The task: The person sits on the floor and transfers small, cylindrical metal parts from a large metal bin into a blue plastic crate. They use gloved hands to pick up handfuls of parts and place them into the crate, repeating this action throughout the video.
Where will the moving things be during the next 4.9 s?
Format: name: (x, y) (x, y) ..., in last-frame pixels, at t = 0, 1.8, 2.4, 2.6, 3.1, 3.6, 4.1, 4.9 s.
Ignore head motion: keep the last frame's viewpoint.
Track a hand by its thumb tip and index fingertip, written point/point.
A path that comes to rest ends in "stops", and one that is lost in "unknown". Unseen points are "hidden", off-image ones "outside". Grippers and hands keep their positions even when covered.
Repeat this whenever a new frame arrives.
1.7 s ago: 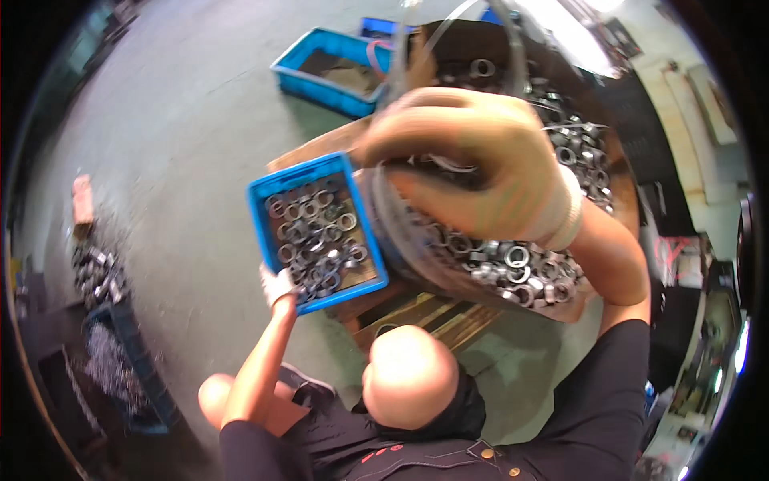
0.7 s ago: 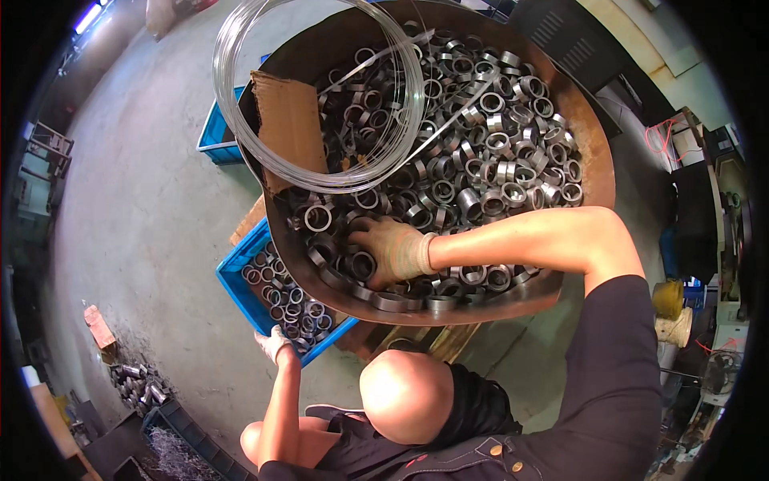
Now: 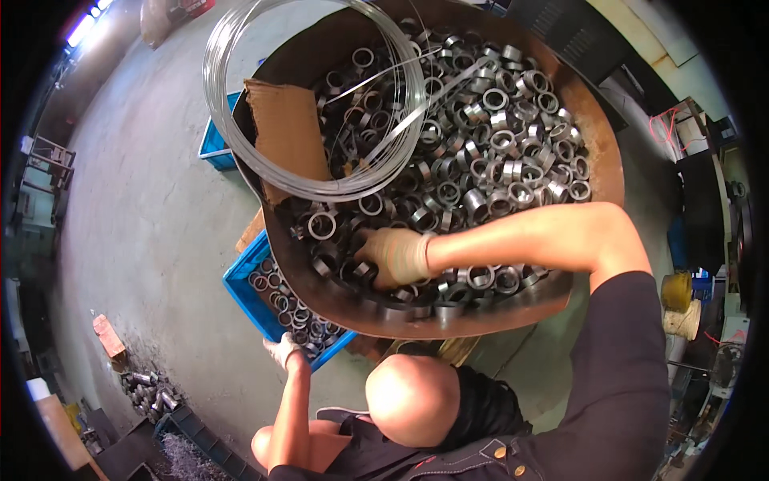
handful of metal rings: (363, 265) (405, 234) (262, 343) (258, 338) hidden hidden hidden hidden
right hand: (381, 285)/(353, 263) (405, 253)/(376, 232) (272, 343)/(256, 338) (263, 337)/(249, 329) (407, 259)/(377, 230) (361, 286)/(315, 255) (360, 291)/(314, 259) (355, 277)/(319, 258)

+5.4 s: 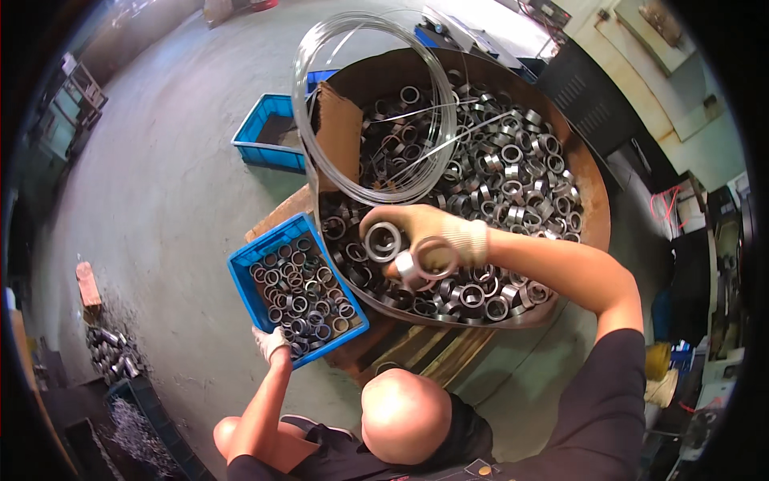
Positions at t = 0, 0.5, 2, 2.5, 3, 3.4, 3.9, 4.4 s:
handful of metal rings: (408, 255) (297, 276) hidden hidden hidden hidden hidden hidden
handful of metal rings: hidden hidden hidden (417, 283) (415, 290) (416, 291) (420, 285) (425, 269)
right hand: (390, 277)/(366, 236) (269, 303)/(229, 253) (437, 293)/(408, 267) (434, 313)/(404, 274) (426, 315)/(409, 282) (428, 313)/(407, 285) (430, 306)/(403, 277) (422, 280)/(413, 264)

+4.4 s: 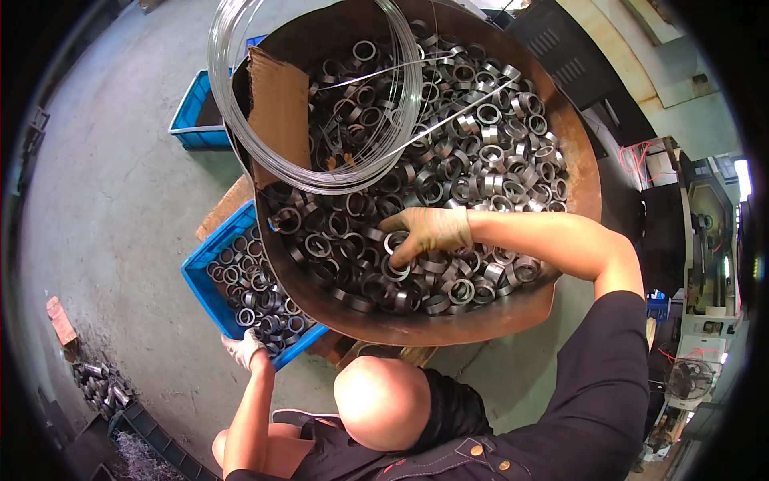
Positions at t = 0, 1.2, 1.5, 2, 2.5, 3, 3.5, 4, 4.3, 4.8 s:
handful of metal rings: (398, 250) (202, 333) (228, 326) hidden hidden hidden hidden hidden hidden hidden
left hand: (249, 330)/(225, 328) (260, 319)/(230, 324) (258, 323)/(229, 327) (251, 325)/(227, 323) (248, 332)/(224, 324) stops
right hand: (397, 267)/(383, 243) (217, 362)/(206, 325) (237, 340)/(223, 316) (451, 239)/(418, 213) (499, 209)/(468, 169) (495, 238)/(462, 194) (483, 233)/(454, 194) (464, 216)/(456, 193) (471, 216)/(455, 192) (482, 226)/(459, 200)

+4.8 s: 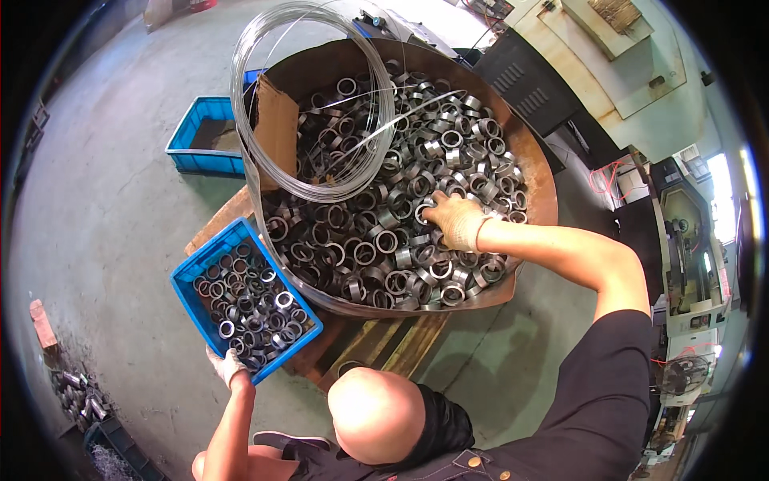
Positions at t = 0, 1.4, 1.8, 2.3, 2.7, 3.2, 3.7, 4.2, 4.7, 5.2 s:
handful of metal rings: (430, 218) (232, 306) (214, 303) hidden hidden hidden hidden hidden hidden hidden
handful of metal rings: hidden hidden hidden hidden hidden (413, 243) (405, 240) (399, 224) (439, 211) (189, 290)
left hand: (231, 351)/(207, 341) (237, 342)/(209, 342) (241, 337)/(212, 338) (236, 342)/(208, 340) (232, 348)/(205, 342) (230, 350)/(205, 341) (232, 348)/(204, 341) (234, 347)/(203, 344) (238, 342)/(209, 343) (241, 342)/(212, 338)
right hand: (448, 239)/(427, 217) (247, 336)/(209, 287) (234, 309)/(214, 293) (421, 251)/(387, 236) (438, 259)/(404, 231) (428, 260)/(404, 242) (423, 249)/(403, 237) (403, 241)/(395, 228) (451, 219)/(416, 157) (202, 307)/(176, 288)

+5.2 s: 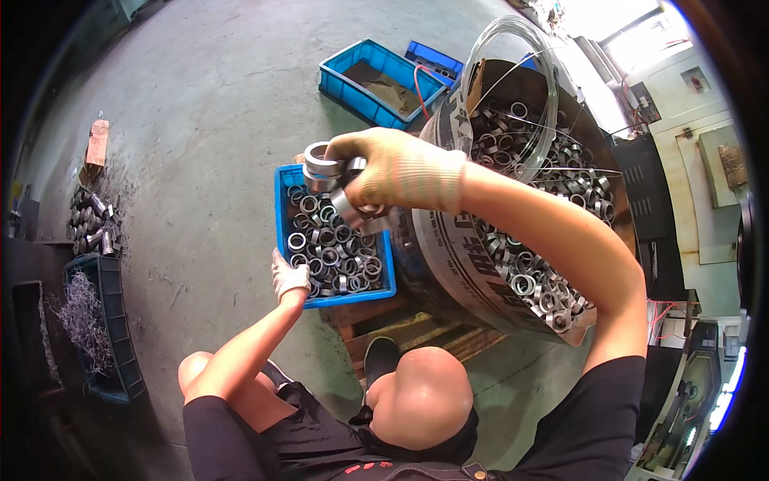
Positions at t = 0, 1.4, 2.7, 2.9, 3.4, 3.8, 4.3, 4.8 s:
handful of metal rings: hidden hidden (460, 267) (457, 273) (457, 270) (453, 265) (450, 264) (474, 255)
left hand: (301, 267)/(274, 248) (288, 271)/(266, 246) (285, 272)/(263, 247) (285, 271)/(264, 247) (287, 270)/(263, 246) (288, 270)/(263, 246) (283, 268)/(260, 246) (289, 268)/(259, 250)
right hand: (348, 206)/(322, 176) (482, 292)/(459, 256) (460, 284)/(453, 250) (459, 294)/(453, 250) (458, 284)/(452, 247) (458, 287)/(445, 248) (457, 286)/(441, 251) (479, 272)/(460, 251)

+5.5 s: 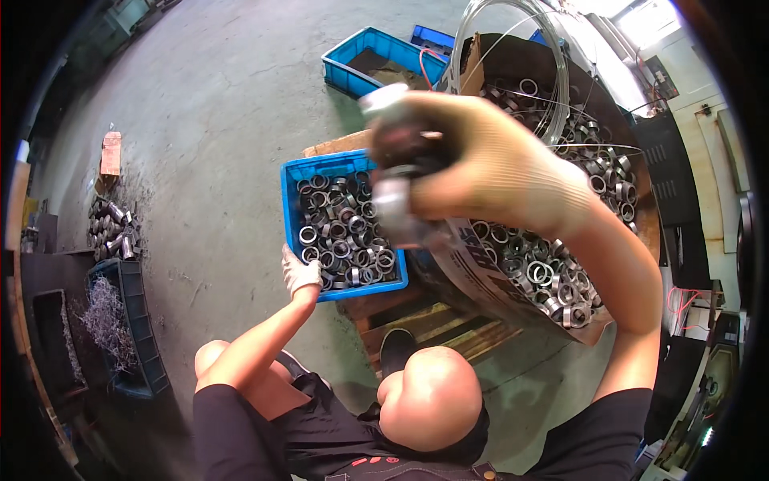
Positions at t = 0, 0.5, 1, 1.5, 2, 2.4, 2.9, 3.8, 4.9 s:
handful of metal rings: hidden hidden hidden hidden (440, 220) (445, 254) (451, 255) (452, 258) (474, 264)
left hand: (313, 262)/(282, 244) (308, 262)/(281, 241) (304, 261)/(277, 242) (302, 265)/(277, 242) (304, 265)/(281, 243) (303, 262)/(277, 244) (333, 195)/(334, 163) (429, 215)/(445, 194) (340, 212)/(356, 179)
right hand: (407, 198)/(382, 156) (339, 193)/(315, 173) (480, 264)/(467, 204) (466, 255)/(435, 220) (469, 267)/(440, 247) (465, 290)/(439, 259) (466, 298)/(445, 265) (461, 300)/(441, 262) (465, 283)/(456, 262)

